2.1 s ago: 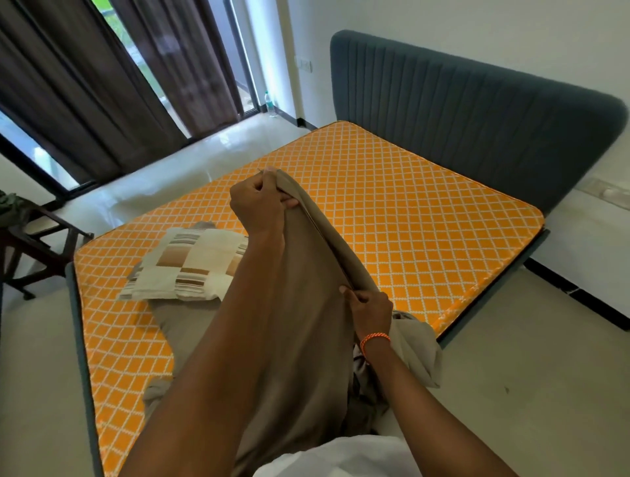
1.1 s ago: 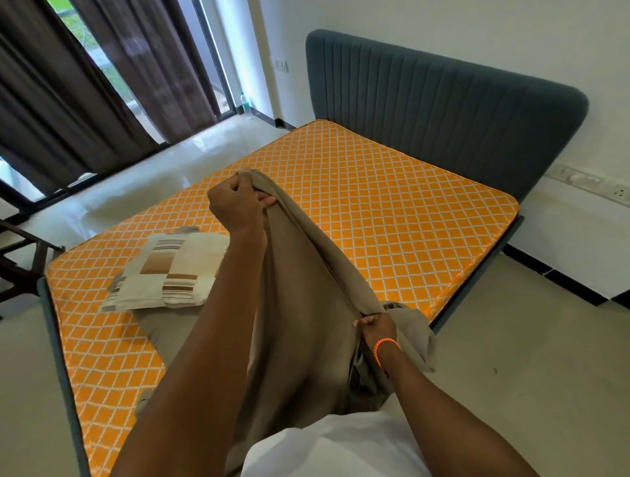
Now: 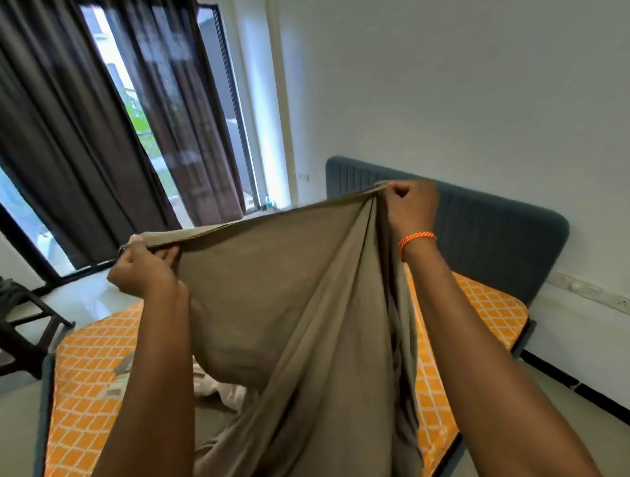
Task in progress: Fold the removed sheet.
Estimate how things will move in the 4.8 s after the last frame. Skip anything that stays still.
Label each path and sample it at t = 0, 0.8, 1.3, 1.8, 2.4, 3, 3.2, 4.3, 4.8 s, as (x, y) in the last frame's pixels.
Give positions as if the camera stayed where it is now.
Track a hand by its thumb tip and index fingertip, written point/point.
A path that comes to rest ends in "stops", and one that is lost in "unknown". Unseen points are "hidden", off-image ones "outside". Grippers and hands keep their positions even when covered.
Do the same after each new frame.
brown bed sheet: (300, 339) (305, 399) (298, 410) (303, 410) (293, 403) (295, 410) (299, 420) (298, 427) (291, 424)
left hand: (141, 237)/(150, 240) (169, 299)/(180, 293) (182, 313)/(194, 316) (196, 323)/(196, 315) (177, 309)/(181, 305) (171, 317)/(174, 317) (184, 330)/(188, 324) (290, 345)/(291, 358) (267, 337)/(271, 344)
right hand: (388, 187)/(380, 189) (374, 297)/(372, 306) (380, 314)/(378, 323) (382, 309)/(391, 323) (369, 320)/(393, 331) (376, 332)/(388, 341) (360, 329)/(373, 338) (298, 344)/(314, 357) (300, 368)/(309, 375)

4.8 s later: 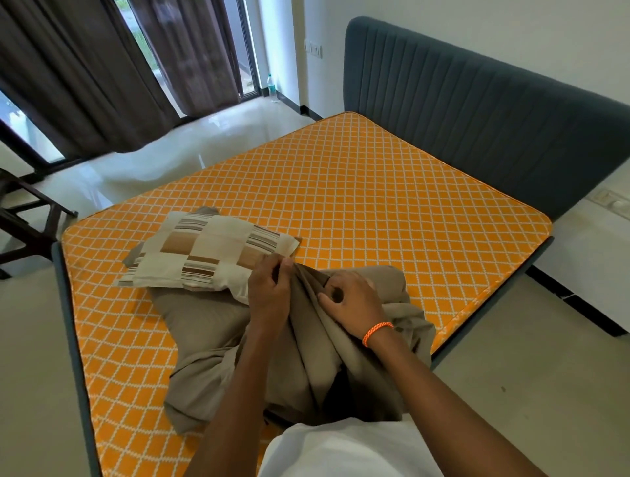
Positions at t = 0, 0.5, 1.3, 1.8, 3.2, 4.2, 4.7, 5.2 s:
brown bed sheet: (313, 349) (307, 347) (308, 348) (313, 343) (322, 337) (315, 345) (317, 349) (324, 351)
left hand: (286, 260)/(291, 267) (269, 250)/(274, 257) (251, 254)/(254, 259) (238, 254)/(239, 260) (200, 245)/(201, 252) (303, 252)/(315, 247) (315, 259)/(318, 268) (327, 265)/(328, 276)
right hand: (322, 293)/(331, 301) (322, 300)/(329, 298) (346, 302)/(344, 312) (380, 326)/(387, 337) (422, 280)/(423, 286) (320, 261)/(332, 260) (307, 264)/(320, 267) (320, 265)/(331, 271)

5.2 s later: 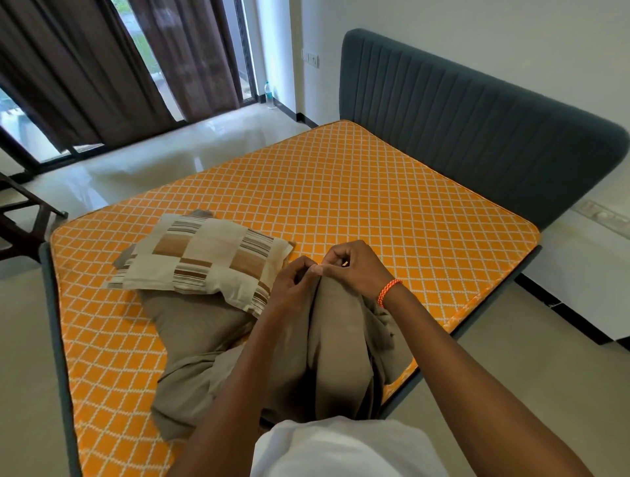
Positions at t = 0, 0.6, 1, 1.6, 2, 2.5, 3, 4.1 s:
brown bed sheet: (315, 352) (311, 350) (307, 346) (310, 345) (320, 328) (320, 348) (324, 346) (333, 344)
left hand: (320, 267)/(320, 278) (283, 257)/(286, 263) (274, 252)/(278, 257) (266, 253)/(270, 258) (266, 254)/(270, 261) (259, 259)/(264, 267) (256, 264)/(259, 269) (260, 274)/(262, 281)
right hand: (313, 266)/(323, 272) (324, 295)/(341, 300) (323, 303)/(333, 310) (398, 312)/(394, 310) (407, 217)/(399, 207) (423, 298)/(422, 286) (422, 272)/(428, 273) (438, 255)/(440, 268)

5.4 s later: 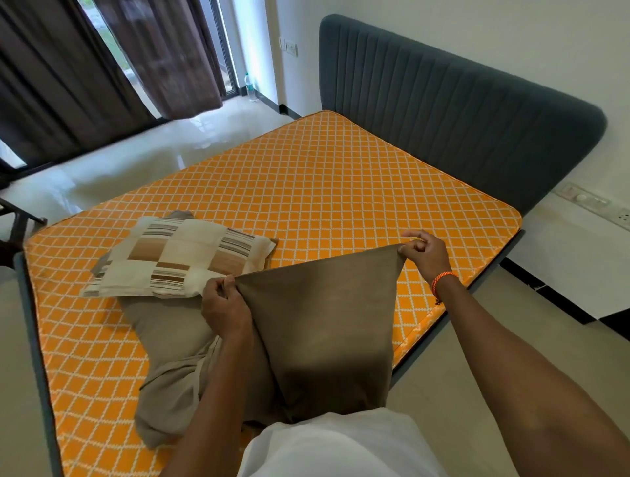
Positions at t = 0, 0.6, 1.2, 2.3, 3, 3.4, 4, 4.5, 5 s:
brown bed sheet: (305, 339) (295, 335) (282, 343) (255, 372) (257, 355) (275, 337) (297, 336) (286, 314) (290, 317)
left hand: (225, 277)/(229, 282) (228, 278)/(233, 282) (195, 288)/(189, 295) (247, 333)/(248, 330) (235, 328)/(243, 326) (226, 317)/(242, 315) (191, 317)/(211, 324) (135, 321)/(157, 316) (131, 311)/(151, 301)
right hand: (403, 250)/(402, 239) (390, 240)/(392, 242) (406, 222)/(406, 228) (252, 331)/(248, 327) (266, 315)/(257, 322) (289, 321)/(288, 323) (348, 311)/(348, 307) (357, 232)/(340, 232) (387, 251)/(389, 248)

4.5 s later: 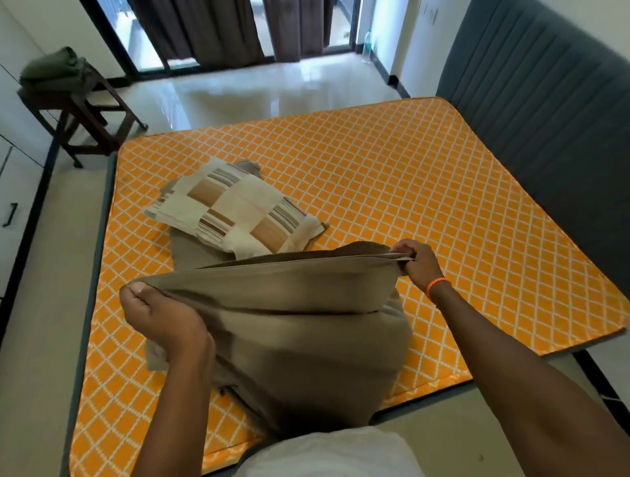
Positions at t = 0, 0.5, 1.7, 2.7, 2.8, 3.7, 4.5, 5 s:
brown bed sheet: (290, 334) (296, 333) (299, 284) (479, 41) (500, 2) hidden hidden hidden
left hand: (140, 288)/(159, 293) (145, 271)/(164, 270) (131, 184)/(137, 192) outside outside unknown
right hand: (410, 267)/(390, 260) (436, 300)/(441, 297) (529, 177)/(524, 178) outside outside unknown

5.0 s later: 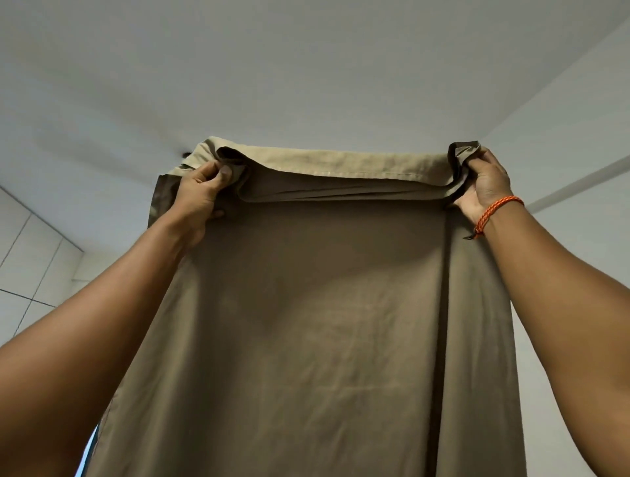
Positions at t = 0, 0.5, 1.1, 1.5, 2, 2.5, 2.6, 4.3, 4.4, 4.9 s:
brown bed sheet: (320, 320) (350, 241) (362, 215) (349, 266) (327, 326) (310, 375) (311, 384) (318, 327) (313, 331) (295, 367)
left hand: (231, 164)/(239, 166) (228, 43)/(236, 42) outside (235, 92)/(244, 93) (240, 209)/(243, 212) (246, 284)/(249, 284) (249, 293)/(253, 294) (286, 261)/(288, 259) (281, 267)/(286, 266) (256, 307)/(258, 304)
right hand: (455, 165)/(460, 151) (529, 51)/(539, 31) outside (500, 96)/(505, 77) (426, 195)/(424, 185) (388, 268)/(384, 262) (387, 279)/(383, 274) (370, 263)/(369, 261) (365, 267)/(364, 266) (339, 303)/(338, 303)

